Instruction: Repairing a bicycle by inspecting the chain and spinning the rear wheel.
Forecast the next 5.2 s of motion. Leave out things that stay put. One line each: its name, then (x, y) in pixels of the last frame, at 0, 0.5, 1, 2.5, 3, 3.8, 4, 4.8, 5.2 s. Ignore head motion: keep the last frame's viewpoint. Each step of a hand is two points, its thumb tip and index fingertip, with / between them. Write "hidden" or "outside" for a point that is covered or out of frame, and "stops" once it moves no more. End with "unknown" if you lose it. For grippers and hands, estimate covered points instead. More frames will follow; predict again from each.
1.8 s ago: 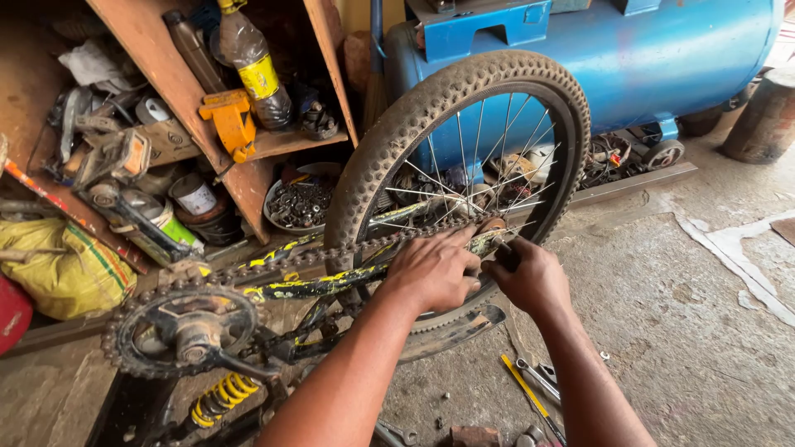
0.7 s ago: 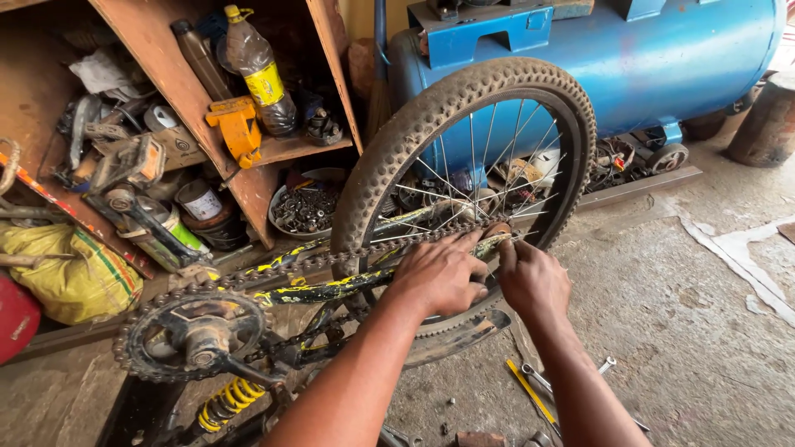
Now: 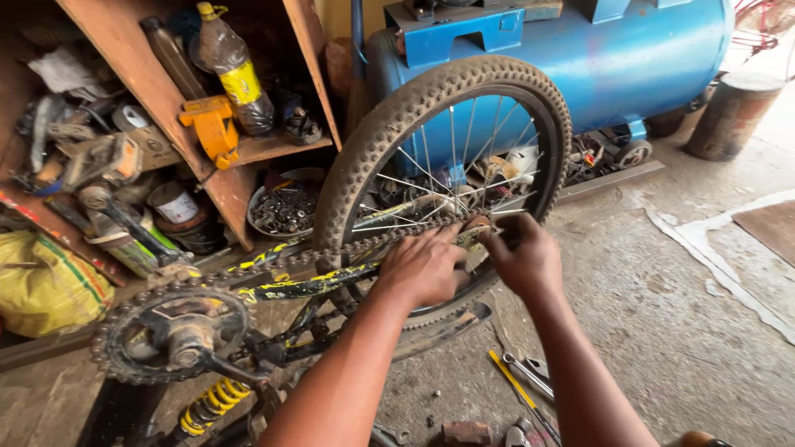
bicycle rear wheel with dusty knobby tire: (445, 196) (445, 196) (445, 196) (445, 196) (445, 196) (350, 195) (385, 213) (511, 347) (524, 377)
small metal axle nut: (494, 228) (482, 230) (499, 36) outside outside hidden hidden hidden (396, 324)
left hand: (463, 282)/(461, 271) (474, 231)/(471, 233) (496, 33)/(501, 63) outside outside (372, 54)/(361, 148) (405, 78)/(407, 151) (511, 271)/(454, 381) (538, 288)/outside
right hand: (483, 237)/(502, 230) (485, 238)/(481, 220) (531, 22)/(506, 43) outside outside (312, 2)/(295, 25) (321, 75)/(301, 87) (393, 237)/(371, 244) (396, 315)/(381, 329)

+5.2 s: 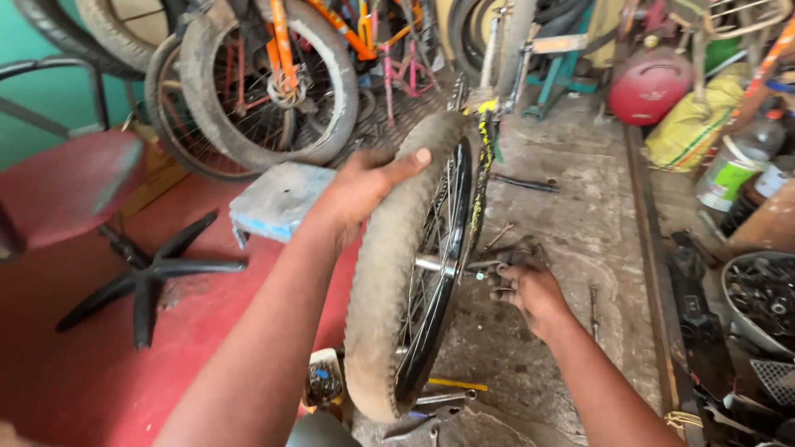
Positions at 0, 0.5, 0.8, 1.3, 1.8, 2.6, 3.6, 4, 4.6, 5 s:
bicycle rear wheel with dusty knobby tire: (407, 264) (420, 274) (428, 279) (424, 280) (420, 283) stops
small metal axle nut: (499, 269) (473, 275) (484, 275) (476, 279) (476, 283) (473, 288) (472, 284) (474, 284) stops
left hand: (421, 157)/(391, 163) (451, 194)/(414, 129) (455, 192)/(416, 136) (461, 174)/(427, 141) (461, 172)/(432, 154) (470, 175)/(441, 157) (466, 173)/(441, 157) (468, 172)/(448, 156) stops
right hand: (504, 267)/(501, 260) (476, 273)/(476, 281) (483, 274)/(482, 288) (472, 276)/(474, 285) (479, 276)/(476, 292) (474, 287)/(473, 293) (475, 282)/(477, 295) (476, 284)/(477, 294) (476, 285)/(477, 292) (473, 287)/(476, 288)

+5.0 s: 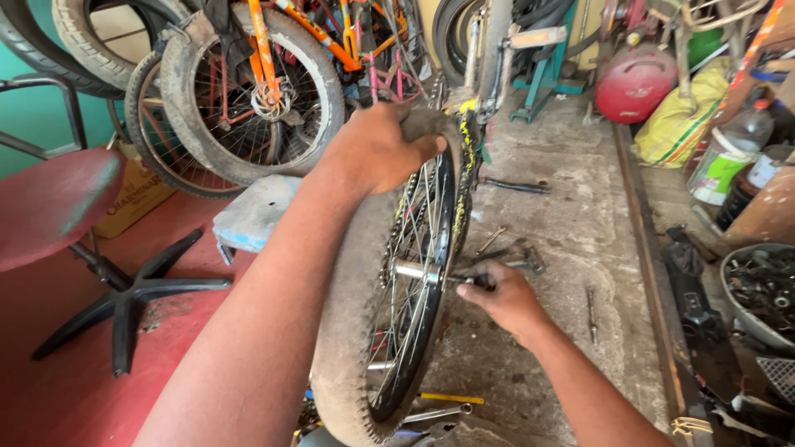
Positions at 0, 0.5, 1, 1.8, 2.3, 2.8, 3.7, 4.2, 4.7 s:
bicycle rear wheel with dusty knobby tire: (389, 271) (388, 268) (388, 269) (388, 272) (376, 280) (376, 280) (376, 280) (376, 280) (390, 296)
small metal axle nut: (468, 282) (469, 280) (463, 279) (464, 279) (462, 278) (445, 285) hidden hidden hidden
left hand: (442, 143)/(420, 126) (442, 144)/(415, 129) (443, 145)/(419, 129) (439, 144)/(412, 128) (379, 140)/(375, 157) (365, 252)/(363, 239) (352, 261)/(375, 259) (366, 292)/(374, 276) (375, 295)/(382, 275)
right hand: (461, 283)/(465, 286) (466, 276)/(469, 291) (463, 279)/(460, 296) (467, 275)/(462, 281) (461, 279)/(463, 278) (447, 285)/(451, 283) (451, 301)/(453, 297) (455, 300)/(457, 304) (429, 264)/(428, 238)

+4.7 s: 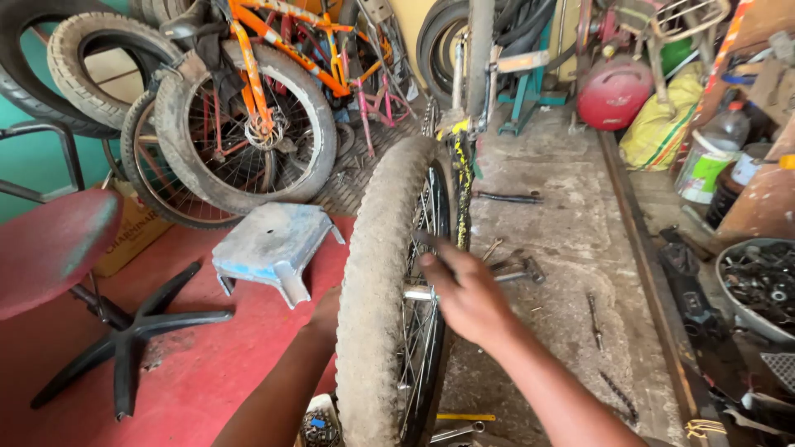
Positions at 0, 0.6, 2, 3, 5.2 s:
left hand: (380, 299)/(386, 280) (373, 313)/(375, 302) (371, 318)/(376, 303) (329, 229)/(357, 228) unknown
right hand: (428, 263)/(425, 239) (434, 416)/(423, 394) (460, 307)/(459, 294) (469, 315)/(457, 298) unknown

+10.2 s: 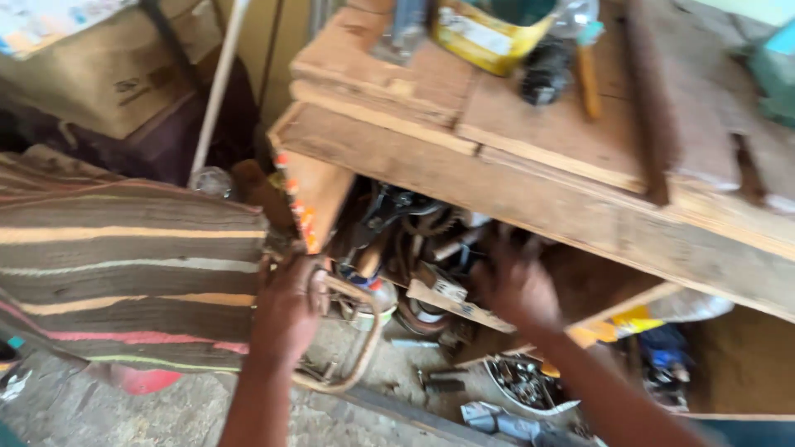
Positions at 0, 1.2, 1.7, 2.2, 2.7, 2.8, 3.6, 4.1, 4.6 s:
left hand: (322, 275)/(323, 266) (494, 427)/(489, 420) (488, 445)/(483, 440) outside/(517, 439) (611, 400)/(602, 393) (605, 380)/(600, 381) (578, 342)/(563, 335) (581, 335)/(563, 335) (587, 332)/(562, 336)
right hand: (481, 271)/(497, 254) (580, 358)/(579, 329) (543, 340)/(522, 338) (522, 322)/(510, 316) (516, 351)/(513, 337) (550, 369)/(547, 344) (531, 360)/(533, 335) (530, 345)/(531, 335) (539, 364)/(536, 332)

